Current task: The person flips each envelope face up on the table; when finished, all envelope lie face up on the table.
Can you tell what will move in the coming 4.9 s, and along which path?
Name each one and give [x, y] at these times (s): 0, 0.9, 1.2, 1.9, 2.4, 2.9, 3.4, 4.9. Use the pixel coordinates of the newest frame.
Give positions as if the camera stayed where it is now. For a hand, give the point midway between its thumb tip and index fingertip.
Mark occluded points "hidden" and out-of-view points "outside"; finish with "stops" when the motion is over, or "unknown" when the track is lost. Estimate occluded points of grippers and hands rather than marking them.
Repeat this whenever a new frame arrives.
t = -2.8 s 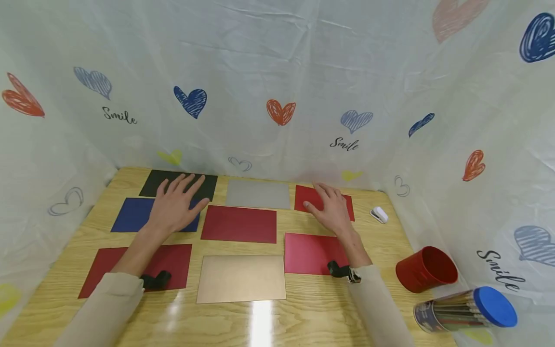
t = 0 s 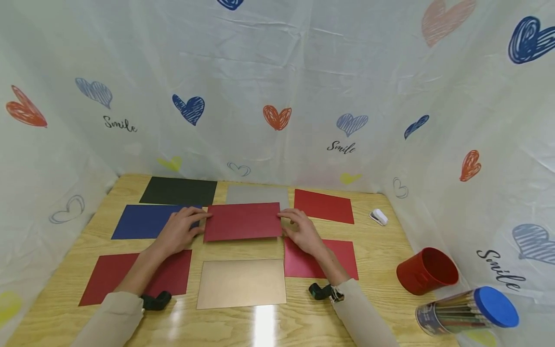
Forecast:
left hand: [202, 224] [202, 220] [201, 216] [203, 218] [205, 222] [205, 226] [205, 228] [215, 205]
right hand: [276, 223] [281, 222] [283, 221] [281, 219] [277, 227] [274, 231] [274, 232] [283, 208]

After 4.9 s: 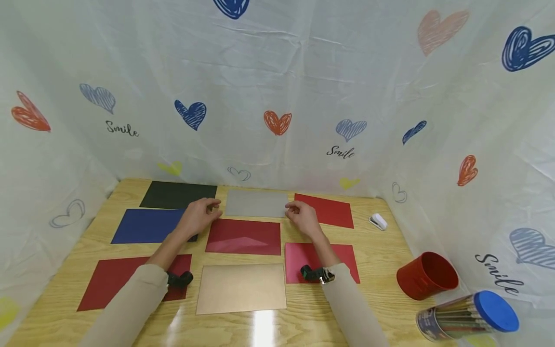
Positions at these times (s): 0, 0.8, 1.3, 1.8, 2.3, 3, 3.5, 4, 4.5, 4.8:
light grey envelope: [257, 203] [256, 203] [257, 202] [257, 194] [256, 190] [257, 193] [256, 192] [256, 196] [255, 199] [254, 201]
left hand: [216, 209] [221, 205] [219, 200] [219, 193] [216, 187] [219, 191] [220, 193] [221, 198] [219, 202] [218, 204]
right hand: [283, 212] [285, 206] [288, 202] [290, 198] [288, 194] [288, 195] [284, 198] [282, 201] [280, 205] [280, 208]

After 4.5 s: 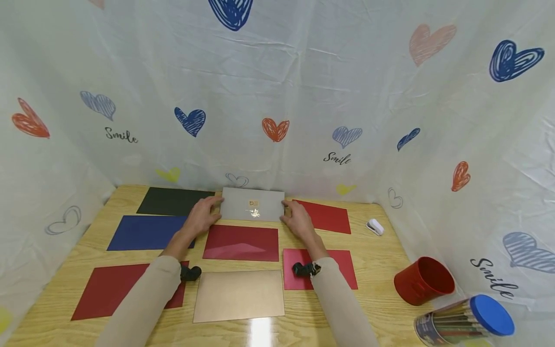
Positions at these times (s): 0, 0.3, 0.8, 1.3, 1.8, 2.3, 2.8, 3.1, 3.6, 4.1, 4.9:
left hand: [217, 208] [216, 209] [216, 211] [217, 211] [217, 210] [192, 209] [146, 205] [133, 208] [132, 209] [135, 209] [129, 203]
right hand: [278, 210] [278, 213] [277, 216] [277, 216] [272, 213] [243, 213] [212, 214] [205, 216] stops

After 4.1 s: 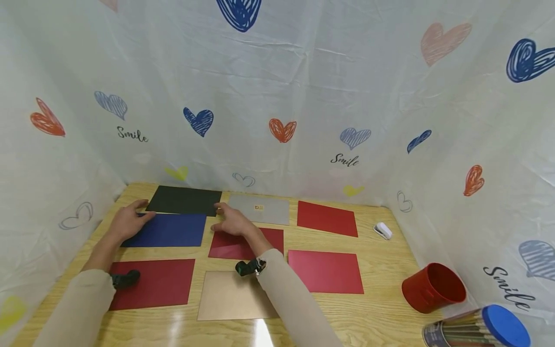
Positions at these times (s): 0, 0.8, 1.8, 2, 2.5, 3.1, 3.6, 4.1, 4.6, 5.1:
left hand: [144, 207] [139, 201] [136, 204] [137, 204] [137, 197] [139, 198] [140, 197] [141, 200] stops
right hand: [207, 217] [208, 215] [208, 213] [207, 212] [207, 211] [214, 210] [215, 205] stops

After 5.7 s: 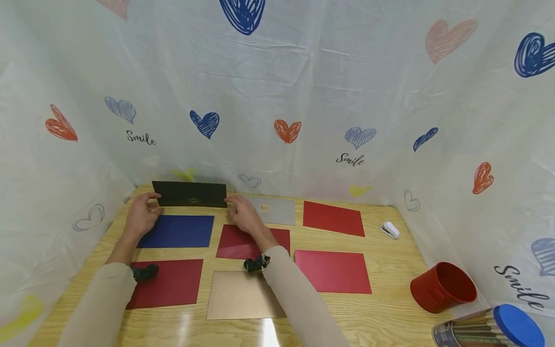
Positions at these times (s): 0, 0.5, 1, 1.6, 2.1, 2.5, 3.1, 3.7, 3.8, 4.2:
blue envelope: [173, 231] [173, 231] [173, 231] [173, 231] [173, 231] [173, 231] [173, 231] [172, 232] [177, 236] [184, 241]
left hand: [155, 204] [157, 203] [159, 205] [159, 208] [156, 206] [142, 211] [133, 228] [129, 229] [130, 228] [140, 233]
right hand: [221, 205] [222, 207] [222, 210] [222, 211] [220, 208] [209, 219] [203, 235] [202, 236] [200, 238] [211, 231]

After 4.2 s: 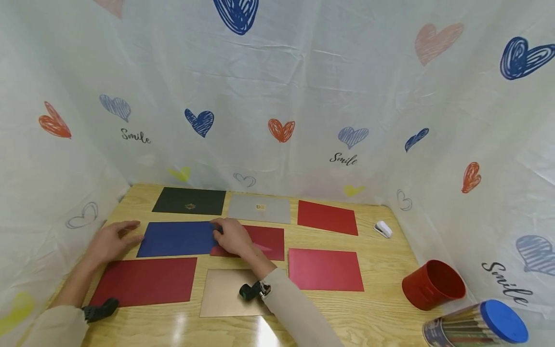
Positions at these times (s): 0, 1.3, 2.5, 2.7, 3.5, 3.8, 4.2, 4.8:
blue envelope: [179, 239] [167, 235] [171, 227] [170, 225] [171, 235] stops
left hand: [134, 231] [122, 231] [122, 230] [122, 227] [128, 233] [128, 235] [128, 234] [163, 224]
right hand: [206, 229] [202, 234] [204, 230] [204, 228] [202, 235] [201, 238] [201, 237] [238, 219]

